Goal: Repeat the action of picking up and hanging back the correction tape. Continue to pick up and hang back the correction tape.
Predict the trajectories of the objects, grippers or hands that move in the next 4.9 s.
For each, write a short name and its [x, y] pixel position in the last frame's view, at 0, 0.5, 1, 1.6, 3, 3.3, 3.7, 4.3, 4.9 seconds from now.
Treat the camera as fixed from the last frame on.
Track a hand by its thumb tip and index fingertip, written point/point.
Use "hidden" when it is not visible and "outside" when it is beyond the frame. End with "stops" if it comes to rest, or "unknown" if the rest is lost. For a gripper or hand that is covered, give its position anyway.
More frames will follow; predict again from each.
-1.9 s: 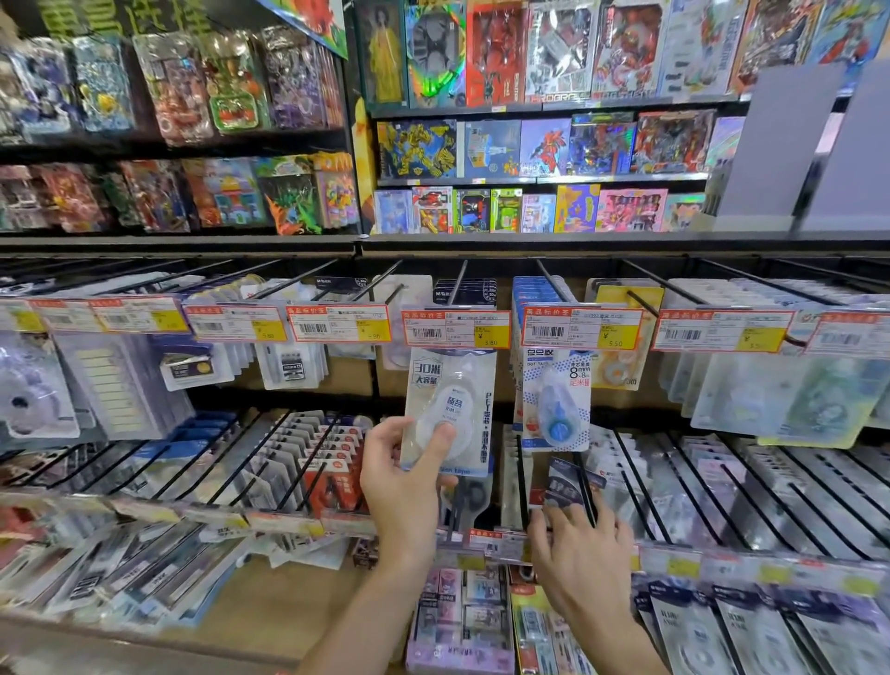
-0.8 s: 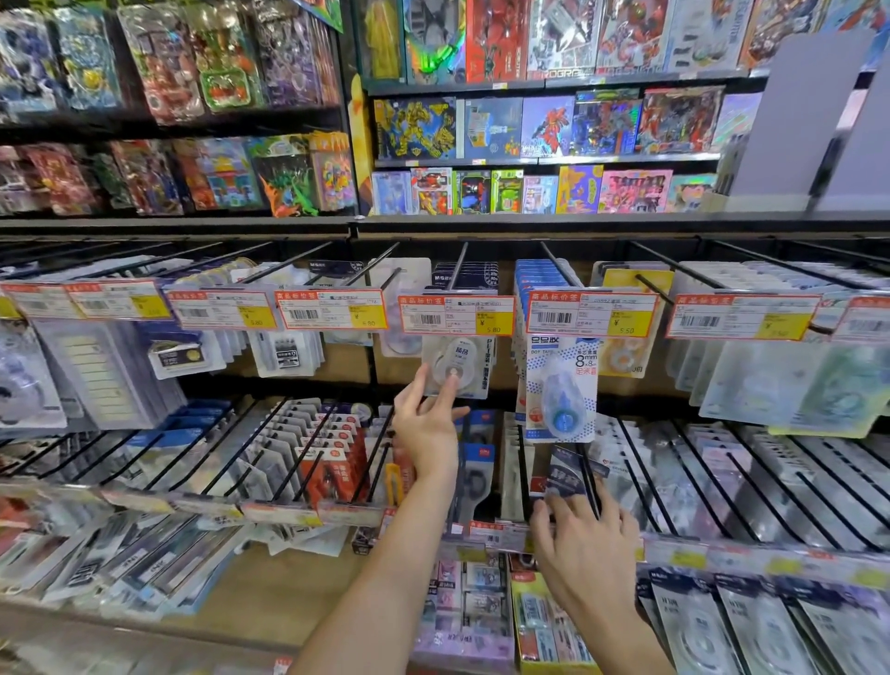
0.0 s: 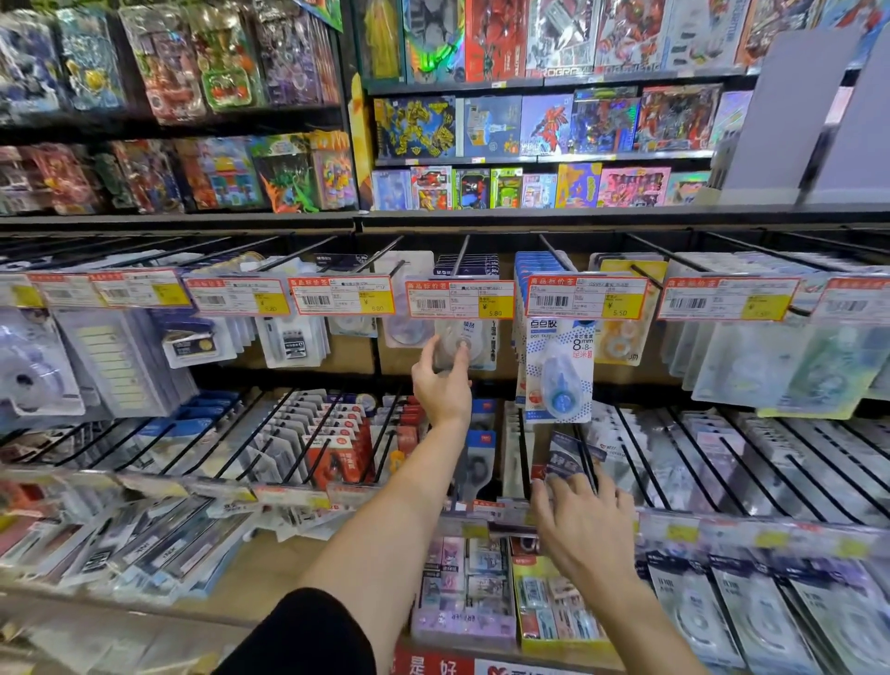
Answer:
left hand: [463, 343]/[439, 335] [482, 484]/[473, 450] outside/[654, 638] outside outside outside outside outside outside
right hand: [542, 482]/[545, 488] [535, 482]/[554, 481] outside/[688, 651] outside outside outside outside outside outside

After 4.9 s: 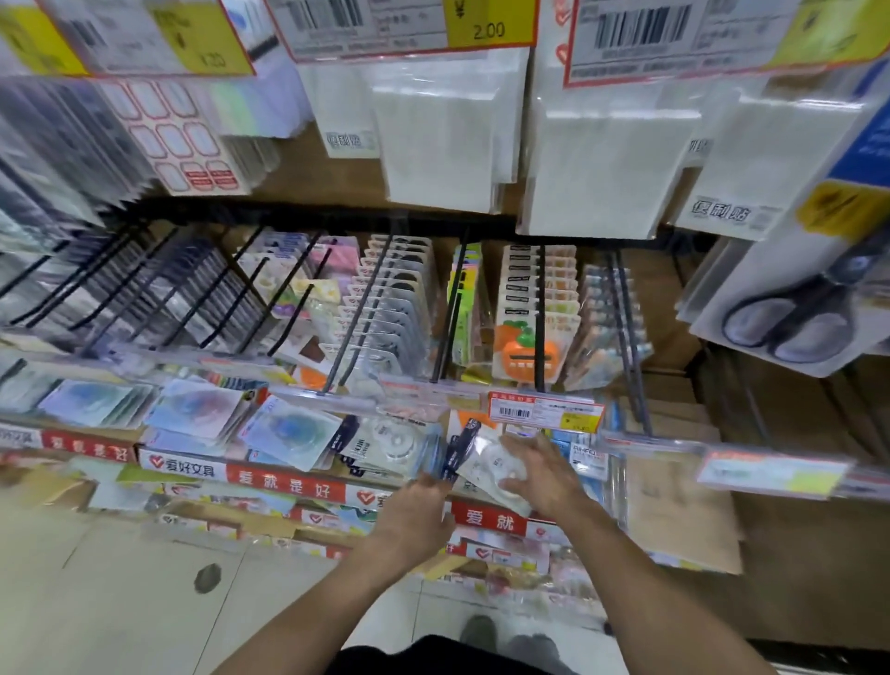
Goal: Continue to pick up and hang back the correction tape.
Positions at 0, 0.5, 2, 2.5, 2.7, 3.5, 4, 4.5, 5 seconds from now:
white correction tape pack with navy header: [488, 463] [550, 491] [587, 510] [433, 573] [294, 631] outside outside outside outside
white correction tape pack with navy header: hidden [484, 472] [503, 496] [366, 602] outside outside outside outside outside
left hand: [452, 507]/[448, 486] [504, 498]/[468, 469] [554, 536]/[499, 489] [405, 638]/[361, 583] outside/[206, 662] outside outside outside outside
right hand: [501, 481]/[502, 435] [556, 507]/[570, 471] [595, 527]/[600, 487] [437, 591]/[444, 541] [287, 663]/[308, 595] outside outside outside outside

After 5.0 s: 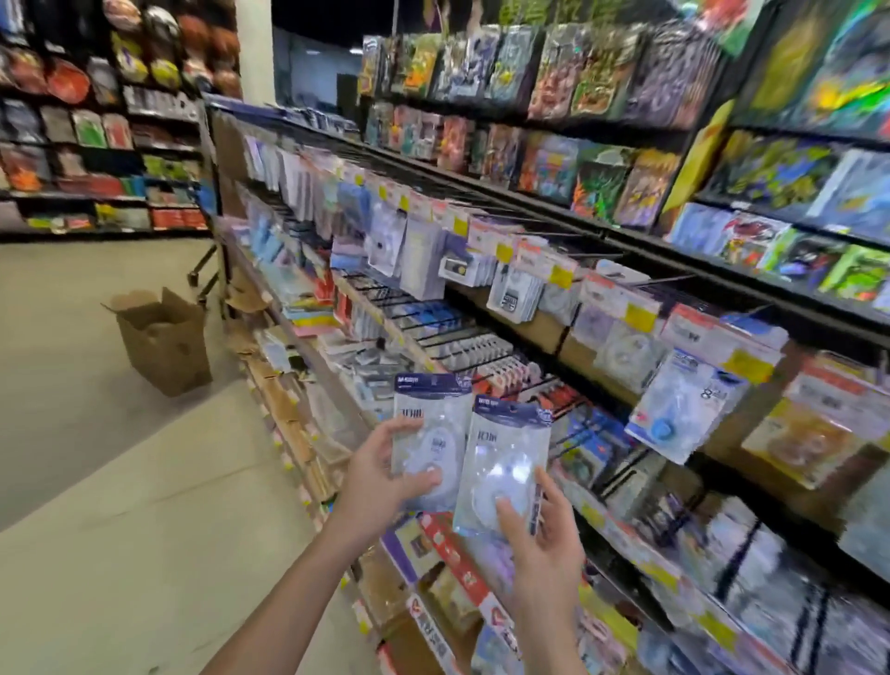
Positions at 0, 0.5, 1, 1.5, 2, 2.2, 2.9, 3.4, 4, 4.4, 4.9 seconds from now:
white correction tape pack with navy header: [502, 469] [533, 381] [576, 364] [592, 348] [584, 339] [578, 346] [597, 346] [605, 344] [620, 348] [621, 343] [621, 341]
white correction tape pack with navy header: [431, 441] [474, 359] [519, 354] [532, 347] [530, 340] [527, 347] [521, 345] [525, 342] [523, 334] [524, 333] [526, 347]
left hand: [444, 471]/[425, 427] [476, 385]/[470, 350] [515, 383]/[518, 347] [522, 372]/[532, 340] [521, 364]/[533, 333] [519, 371]/[531, 339] [510, 369]/[522, 337] [516, 369]/[527, 333] [511, 358]/[523, 328] [513, 356]/[524, 325] [508, 374]/[528, 344]
right hand: [501, 497]/[531, 468] [527, 401]/[562, 385] [560, 391]/[589, 373] [576, 373]/[609, 361] [567, 365]/[603, 351] [562, 371]/[598, 359] [587, 362]/[620, 354] [599, 361]/[630, 351] [615, 357]/[644, 358] [621, 355]/[637, 343] [598, 373]/[636, 357]

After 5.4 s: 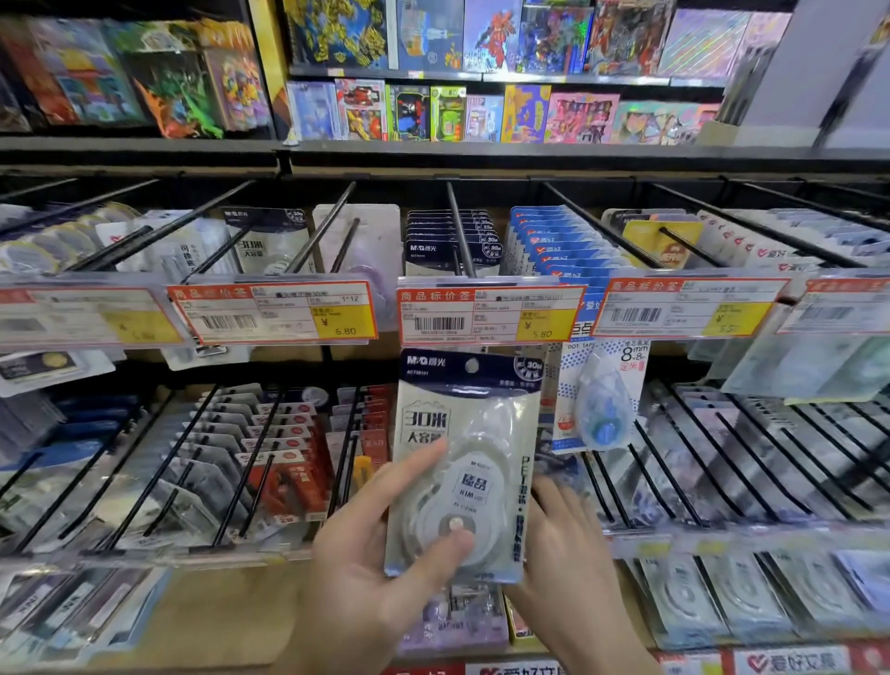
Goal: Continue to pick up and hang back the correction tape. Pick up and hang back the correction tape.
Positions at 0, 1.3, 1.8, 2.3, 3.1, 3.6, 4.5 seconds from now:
white correction tape pack with navy header: [463, 465] [448, 391] [450, 369] [449, 343] [455, 339] [455, 339] hidden
left hand: [483, 554]/[457, 455] [445, 433]/[411, 403] [449, 396]/[410, 368] [451, 368]/[411, 345] [444, 493]/[424, 440] outside/[675, 637] outside
right hand: [484, 547]/[493, 500] [485, 523]/[495, 514] [488, 519]/[494, 516] [487, 520]/[495, 516] [486, 521]/[499, 517] outside/[736, 624] outside

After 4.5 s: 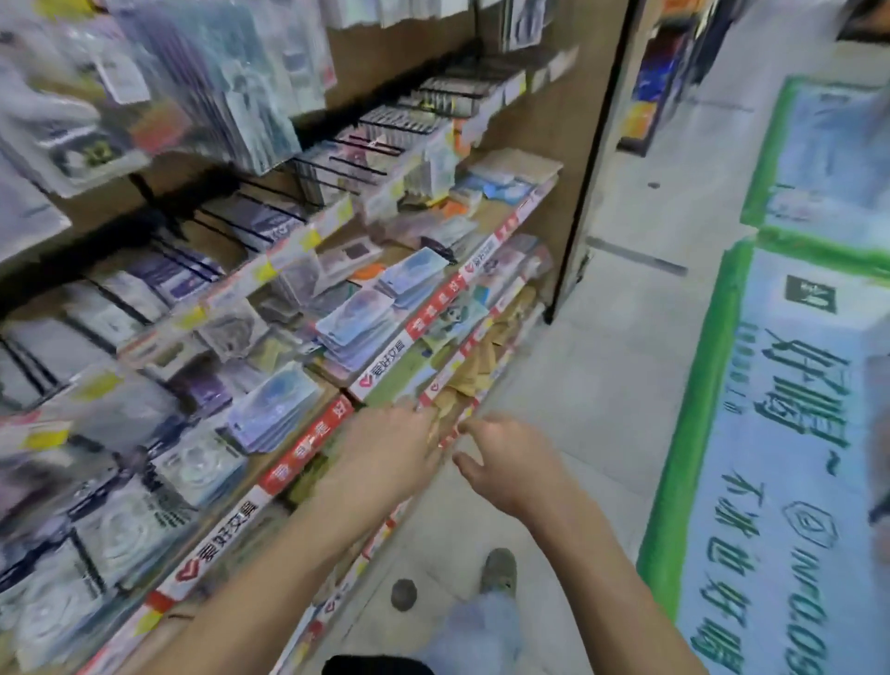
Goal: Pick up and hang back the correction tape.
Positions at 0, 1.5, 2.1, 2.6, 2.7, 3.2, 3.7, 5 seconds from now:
white correction tape pack with navy header: hidden [453, 227] [453, 227] [449, 230] [449, 230] [462, 218] [483, 190] [502, 184]
left hand: [445, 442]/[432, 414] [575, 169]/[553, 173] [501, 211]/[481, 215] [489, 238]/[473, 247] [491, 237]/[474, 247] [485, 232]/[467, 242] [472, 221]/[445, 232] [475, 212]/[450, 225]
right hand: [456, 445]/[459, 426] [577, 175]/[568, 177] [493, 204]/[479, 205] [458, 222]/[437, 221] [459, 224]/[437, 224] [469, 213]/[450, 211] [487, 188]/[479, 181] [508, 181]/[493, 177]

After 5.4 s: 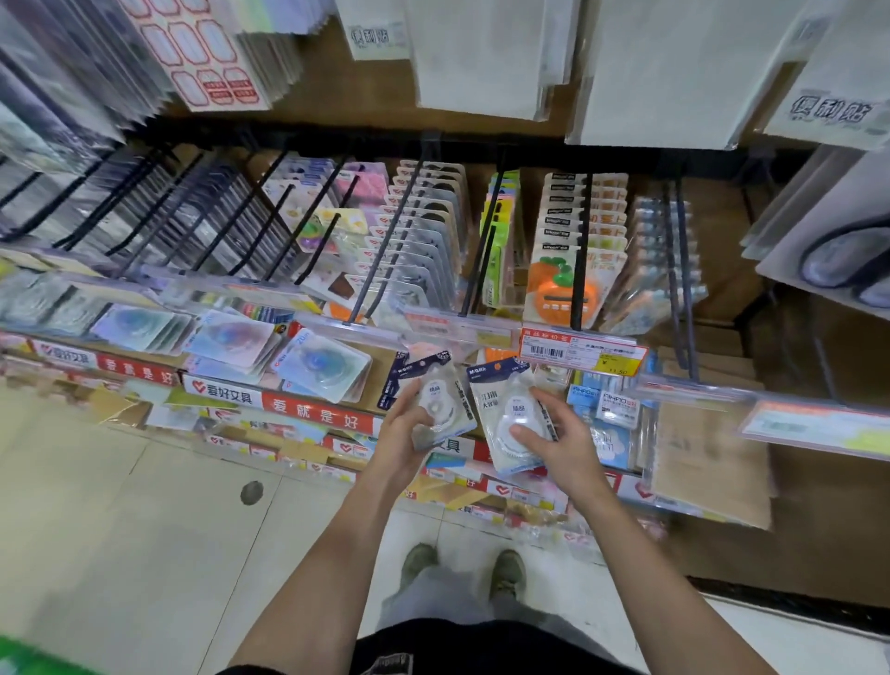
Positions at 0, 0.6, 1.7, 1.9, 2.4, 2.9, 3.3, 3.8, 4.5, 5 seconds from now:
white correction tape pack with navy header: [510, 415] [367, 453] outside outside outside outside outside outside outside outside
white correction tape pack with navy header: [437, 401] [298, 479] outside outside outside outside outside outside outside outside
left hand: [433, 426]/[433, 385] [316, 495]/[300, 464] outside outside outside outside outside outside outside outside
right hand: [512, 430]/[527, 396] [368, 470]/[381, 428] outside outside outside outside outside outside outside outside

